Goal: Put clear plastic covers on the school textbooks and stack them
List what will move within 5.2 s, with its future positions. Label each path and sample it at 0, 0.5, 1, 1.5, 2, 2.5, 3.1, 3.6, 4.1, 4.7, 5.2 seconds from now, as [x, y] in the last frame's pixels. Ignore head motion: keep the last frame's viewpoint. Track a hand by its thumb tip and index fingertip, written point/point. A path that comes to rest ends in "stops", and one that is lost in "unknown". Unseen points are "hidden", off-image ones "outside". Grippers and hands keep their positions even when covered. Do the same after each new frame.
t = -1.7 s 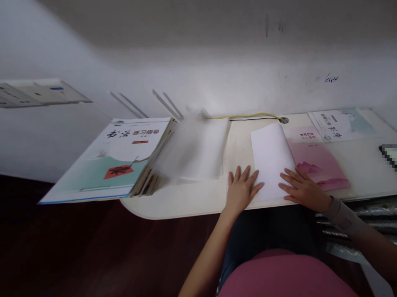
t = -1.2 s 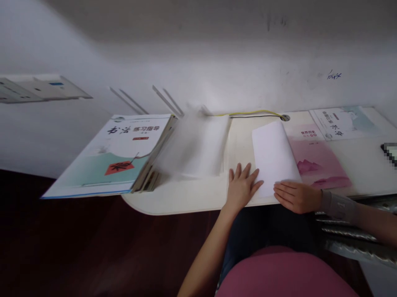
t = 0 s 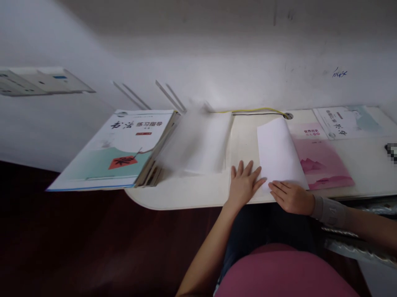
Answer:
pink history textbook with green trim: [301, 157] [301, 157] [301, 157] [300, 157] [296, 159] [298, 159] [295, 158] [292, 159] [293, 159] [290, 162] [289, 157]
left hand: [263, 181]/[260, 168] [259, 179]/[259, 172] [259, 178]/[260, 173] [258, 177]/[258, 167] [260, 178]/[258, 169] [258, 177]/[255, 163] [260, 179]/[258, 168] [259, 180]/[258, 168] [258, 179]/[257, 168] [254, 177]/[248, 161] [270, 191]/[268, 171]
right hand: [275, 197]/[270, 193] [276, 196]/[272, 194] [273, 195]/[269, 193] [270, 199]/[266, 198] [276, 190]/[267, 182] [275, 156]/[274, 143] [266, 150]/[262, 144] [258, 140]/[252, 134] [256, 144]/[249, 139] [273, 157]/[277, 139] unknown

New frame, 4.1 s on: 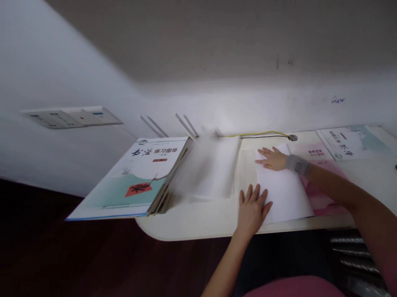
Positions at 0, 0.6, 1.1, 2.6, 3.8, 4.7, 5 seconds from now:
pink history textbook with green trim: [303, 181] [300, 184] [299, 181] [290, 179] [301, 183] [300, 183] [301, 187]
clear plastic book cover: [295, 182] [294, 185] [294, 183] [287, 181] [298, 184] [298, 184] [299, 188]
left hand: [269, 204]/[267, 191] [264, 201]/[258, 184] [282, 217]/[279, 196] [289, 201]/[275, 182] [302, 204]/[288, 183] [250, 197]/[244, 184] [243, 197]/[240, 187]
right hand: [265, 165]/[257, 161] [283, 178]/[286, 160] unknown

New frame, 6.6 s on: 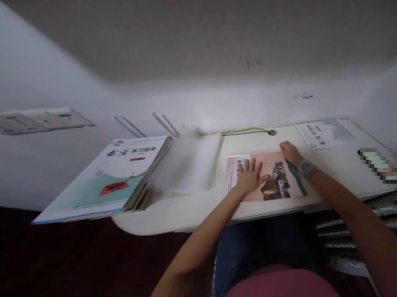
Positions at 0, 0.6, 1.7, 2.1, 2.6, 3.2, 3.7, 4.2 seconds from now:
left hand: [268, 178]/[261, 164] [244, 164]/[237, 157] [231, 158]/[225, 151] [234, 153]/[233, 151] [232, 149]/[228, 150] [255, 156]/[252, 149] [257, 160]/[255, 152] [242, 155]/[238, 154]
right hand: [284, 147]/[279, 147] [279, 160]/[280, 152] [271, 157]/[271, 150] [270, 154]/[269, 150] [283, 144]/[285, 148] [283, 148]/[289, 149] [259, 160]/[258, 154] [275, 159]/[276, 150]

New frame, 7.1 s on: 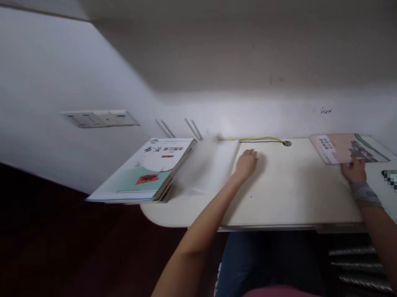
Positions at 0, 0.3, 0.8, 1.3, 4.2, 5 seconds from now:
white and teal calligraphy textbook: [149, 167] [149, 167] [149, 167] [149, 167] hidden [261, 181]
clear plastic book cover: hidden [209, 163] [221, 165] [242, 174] [278, 181] [274, 181]
left hand: [259, 160]/[261, 155] [226, 174]/[225, 175] [236, 164]/[239, 164] [210, 182]/[213, 172] [257, 200]/[256, 190] [249, 205]/[253, 192]
right hand: [343, 161]/[349, 158] [312, 166]/[312, 159] [243, 196]/[256, 171] [319, 187]/[313, 178] unknown

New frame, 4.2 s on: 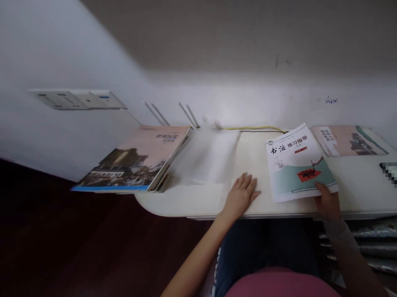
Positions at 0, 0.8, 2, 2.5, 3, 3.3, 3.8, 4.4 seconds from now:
white and teal calligraphy textbook: hidden [258, 172] [247, 175] stops
clear plastic book cover: [279, 172] [274, 172] [264, 174] stops
left hand: [257, 191]/[256, 181] [250, 195]/[253, 182] [211, 186]/[212, 174] [211, 191]/[214, 185] [210, 192]/[214, 186] unknown

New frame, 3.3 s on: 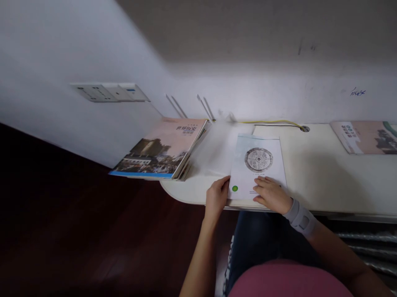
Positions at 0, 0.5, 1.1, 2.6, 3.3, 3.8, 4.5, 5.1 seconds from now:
white and teal calligraphy textbook: [257, 168] [257, 168] [259, 166] [267, 166] [275, 167] hidden hidden [280, 168]
right hand: [254, 199]/[253, 193] [254, 200]/[254, 196] [273, 184]/[268, 186] [316, 183]/[311, 174] [320, 199]/[322, 181] [321, 199]/[323, 179] [321, 199]/[324, 178] [329, 188]/[328, 174]

